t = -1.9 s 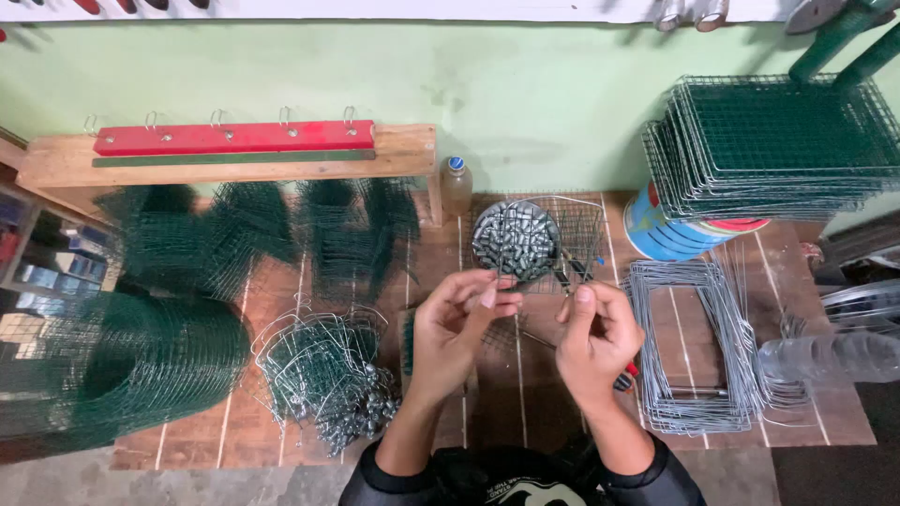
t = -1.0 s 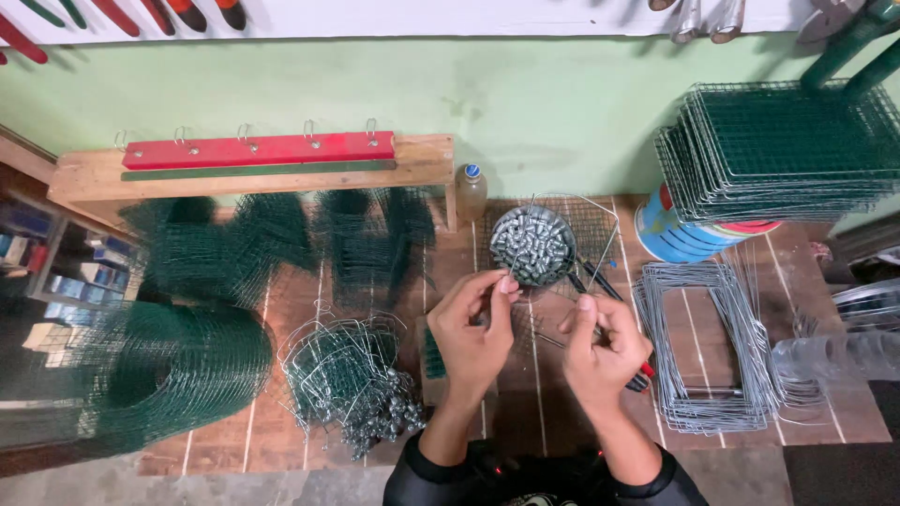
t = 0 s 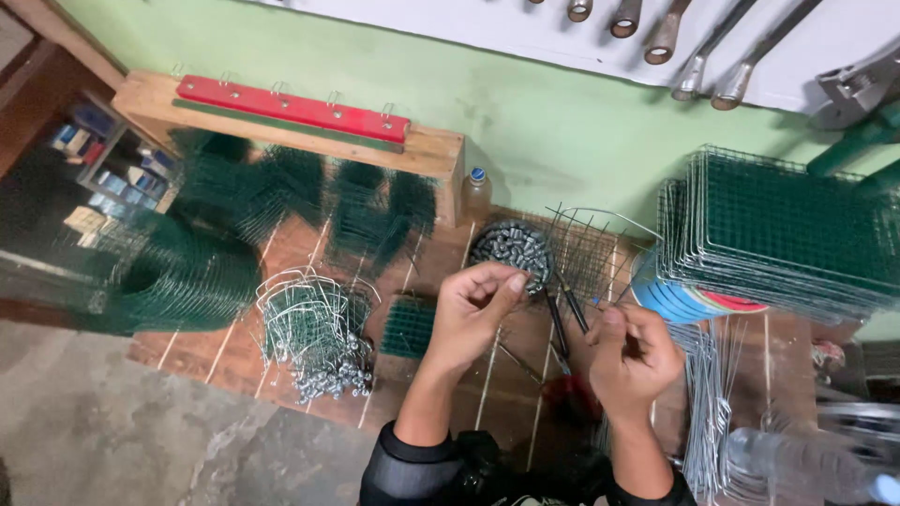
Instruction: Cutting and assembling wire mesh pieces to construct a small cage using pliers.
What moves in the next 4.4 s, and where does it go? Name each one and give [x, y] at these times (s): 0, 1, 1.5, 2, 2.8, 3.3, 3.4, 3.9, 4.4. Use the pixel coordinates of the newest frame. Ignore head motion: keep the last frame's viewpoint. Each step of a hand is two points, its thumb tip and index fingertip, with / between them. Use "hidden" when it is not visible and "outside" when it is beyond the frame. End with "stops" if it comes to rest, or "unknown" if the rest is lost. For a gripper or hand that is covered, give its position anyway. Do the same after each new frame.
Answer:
small wire mesh panel with bent wire frame: [588, 259] [581, 264] [582, 265] [614, 290] [607, 310] [624, 324] [623, 323] [622, 323] [621, 329]
left hand: [521, 281]/[528, 281] [520, 272]/[518, 270] [524, 277]/[519, 277] [559, 307]/[551, 310] [569, 303]/[576, 291] [580, 314]/[584, 304] [580, 313]/[584, 303] [580, 314]/[587, 299] [588, 324]/[596, 304]
right hand: [613, 310]/[612, 313] [596, 317]/[602, 325] [590, 325]/[593, 327] [672, 340]/[673, 312] [650, 319]/[652, 305] [675, 331]/[671, 315] [674, 334]/[667, 317] [661, 338]/[663, 326] [663, 337]/[665, 327]

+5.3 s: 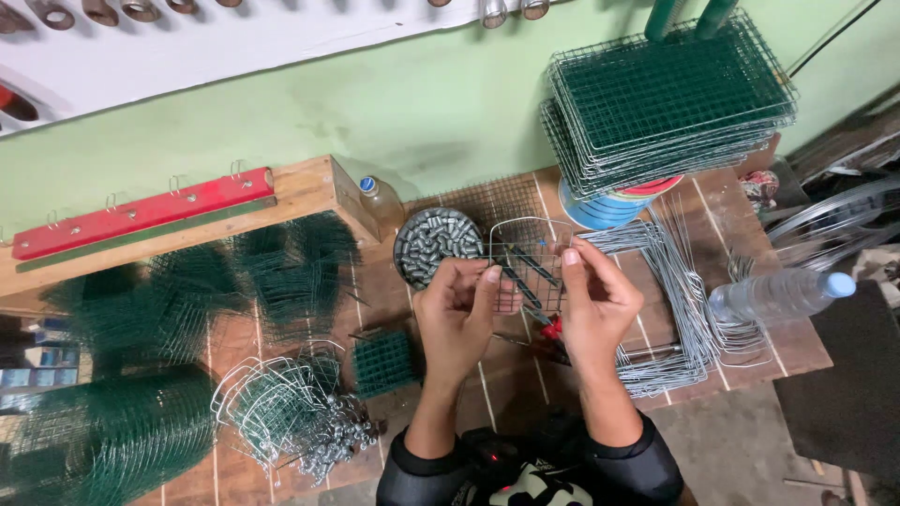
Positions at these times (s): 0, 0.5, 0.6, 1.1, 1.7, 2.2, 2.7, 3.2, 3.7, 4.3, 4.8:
small wire mesh panel with bent wire frame: [529, 264] [532, 265] [533, 264] [556, 252] [551, 251] [557, 248] [548, 250] [545, 254] [544, 253] [548, 250] [557, 249]
left hand: [496, 272]/[492, 269] [496, 271]/[497, 271] [496, 270]/[499, 270] [502, 297]/[498, 276] [492, 296]/[491, 267] [504, 297]/[506, 248] [495, 272]/[485, 252] [493, 266]/[486, 264] [484, 264]/[481, 263] [494, 271]/[491, 270] [506, 273]/[498, 278]
right hand: [569, 256]/[572, 239] [573, 256]/[577, 243] [575, 255]/[578, 245] [599, 242]/[599, 235] [595, 238]/[598, 226] [599, 242]/[604, 233] [593, 251]/[604, 241] [590, 271]/[600, 262] [589, 268]/[600, 266] [598, 252]/[608, 248] [601, 248]/[606, 241]

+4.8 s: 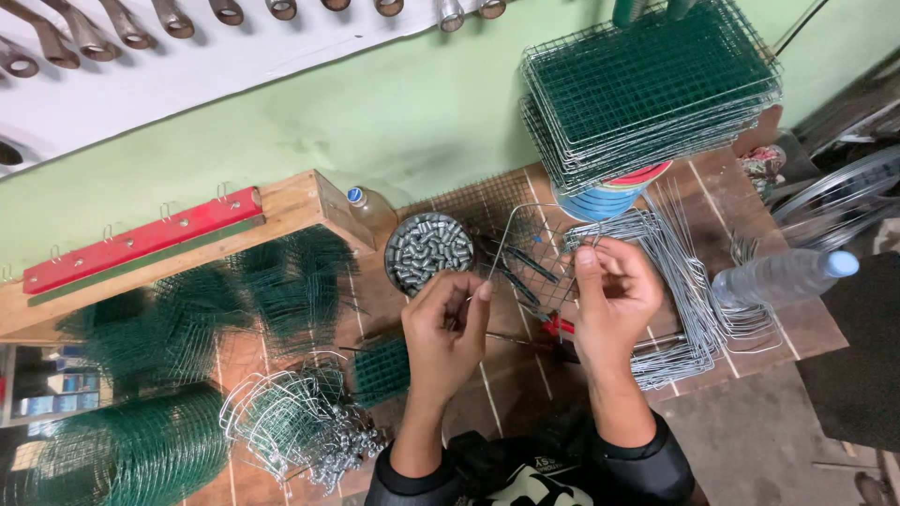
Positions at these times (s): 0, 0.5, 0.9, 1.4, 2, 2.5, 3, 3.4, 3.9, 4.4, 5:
small wire mesh panel with bent wire frame: [537, 256] [544, 260] [547, 260] [548, 256] [548, 256] [546, 261] [547, 261] [541, 265] [541, 266] [539, 267] [543, 278]
left hand: [486, 284]/[479, 289] [496, 294]/[484, 263] [501, 303]/[499, 278] [488, 296]/[490, 265] [484, 288]/[490, 265] [504, 294]/[478, 242] [506, 283]/[502, 238] [501, 285]/[496, 242] [505, 289]/[498, 249] [503, 290]/[497, 248] [509, 297]/[503, 256]
right hand: [583, 252]/[588, 244] [598, 248]/[598, 238] [599, 246]/[600, 238] [596, 243]/[600, 235] [601, 244]/[605, 233] [594, 249]/[596, 242] [609, 251]/[591, 243] [592, 254]/[587, 239] [592, 251]/[597, 228] [605, 252]/[590, 245] [619, 253]/[600, 266]

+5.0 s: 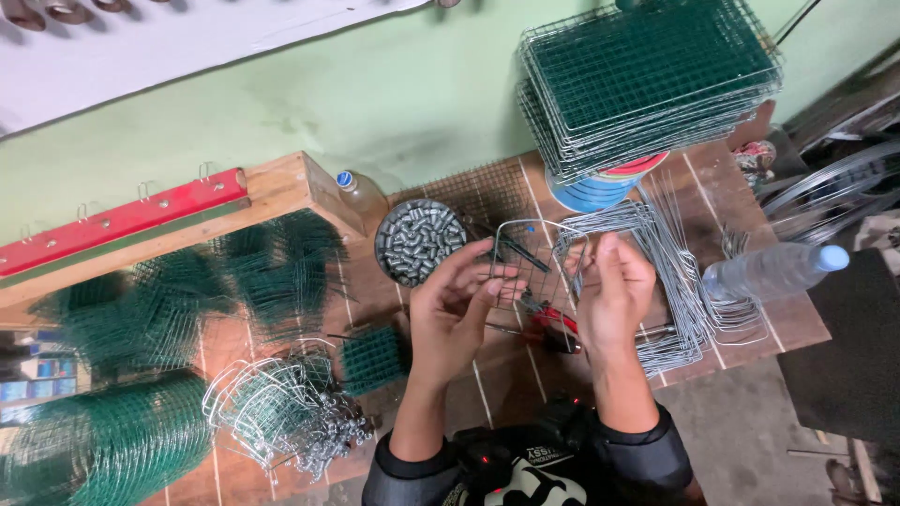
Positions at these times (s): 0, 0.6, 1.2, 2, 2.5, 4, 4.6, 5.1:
small wire mesh panel with bent wire frame: [532, 266] [539, 255] [559, 251] [558, 234] [556, 235] [538, 246] [535, 250] [530, 252]
left hand: [497, 285]/[491, 243] [488, 281]/[479, 231] [493, 281]/[499, 273] [488, 267]/[490, 256] [483, 276]/[494, 264] [482, 266]/[476, 264] [480, 270]/[483, 273] [475, 270]/[471, 273]
right hand: [608, 241]/[588, 254] [588, 237]/[586, 244] [618, 229]/[612, 240] [619, 229]/[609, 240] [619, 227]/[607, 238] [597, 241]/[595, 245] [594, 243]/[592, 250] [584, 245]/[584, 251]

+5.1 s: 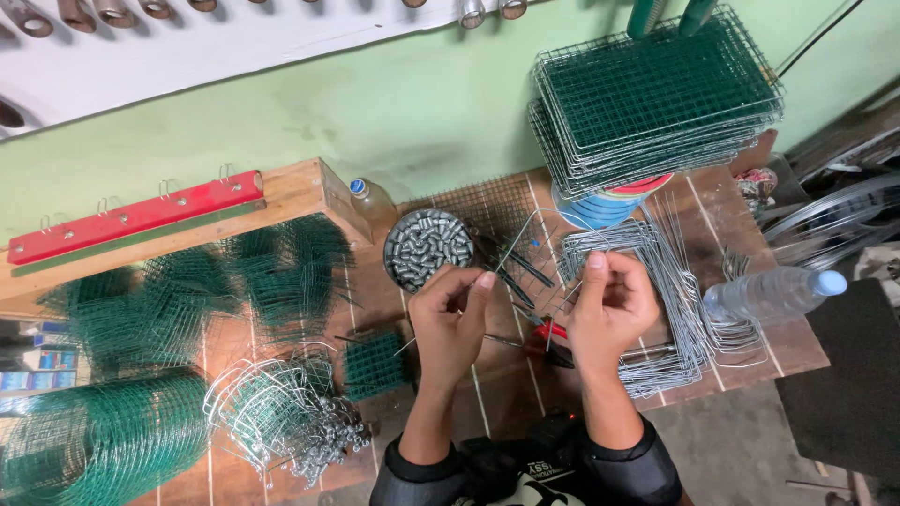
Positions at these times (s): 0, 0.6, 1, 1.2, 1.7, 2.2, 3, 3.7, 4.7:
small wire mesh panel with bent wire frame: [543, 261] [529, 296] [540, 302] [545, 306] [548, 321] [508, 329] [486, 346] [524, 308] [449, 234]
left hand: [489, 276]/[485, 279] [495, 289]/[486, 261] [500, 292]/[499, 285] [508, 295]/[507, 287] [511, 306]/[516, 296] [478, 298]/[483, 300] [445, 389]/[424, 327] [478, 362]/[457, 307] [454, 284]/[373, 244]
right hand: [596, 257]/[596, 262] [575, 275]/[579, 281] [580, 292]/[585, 300] [587, 298]/[590, 305] [593, 300]/[599, 308] [537, 336]/[548, 338] [534, 323]/[534, 329] [579, 274]/[577, 279] [523, 343]/[516, 314]

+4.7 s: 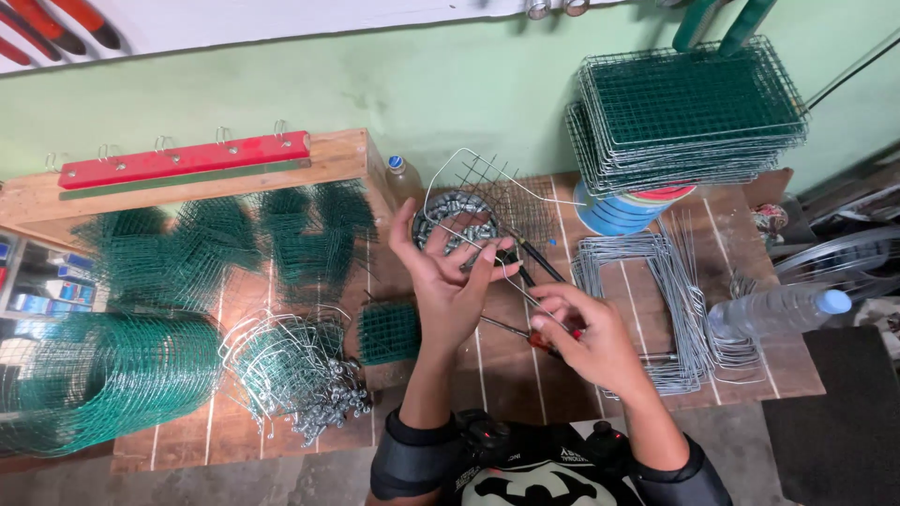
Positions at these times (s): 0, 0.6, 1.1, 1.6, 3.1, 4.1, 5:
small wire mesh panel with bent wire frame: [485, 204] [445, 248] [387, 262] [342, 278] [356, 265] [387, 259] [431, 249]
red-handled pliers: [560, 329] [560, 329] [548, 329] [544, 324] [517, 303] [525, 305] [533, 302]
left hand: [487, 248]/[415, 199] [475, 262]/[474, 234] [418, 266]/[396, 229] [393, 281]/[349, 235] [417, 275]/[393, 230] [439, 282]/[422, 235] [457, 286]/[461, 239]
right hand: [538, 322]/[535, 294] [565, 281]/[579, 271] [542, 380]/[539, 344] [537, 348]/[562, 326] [516, 330]/[521, 325] [521, 331]/[528, 326] [522, 319]/[536, 311]

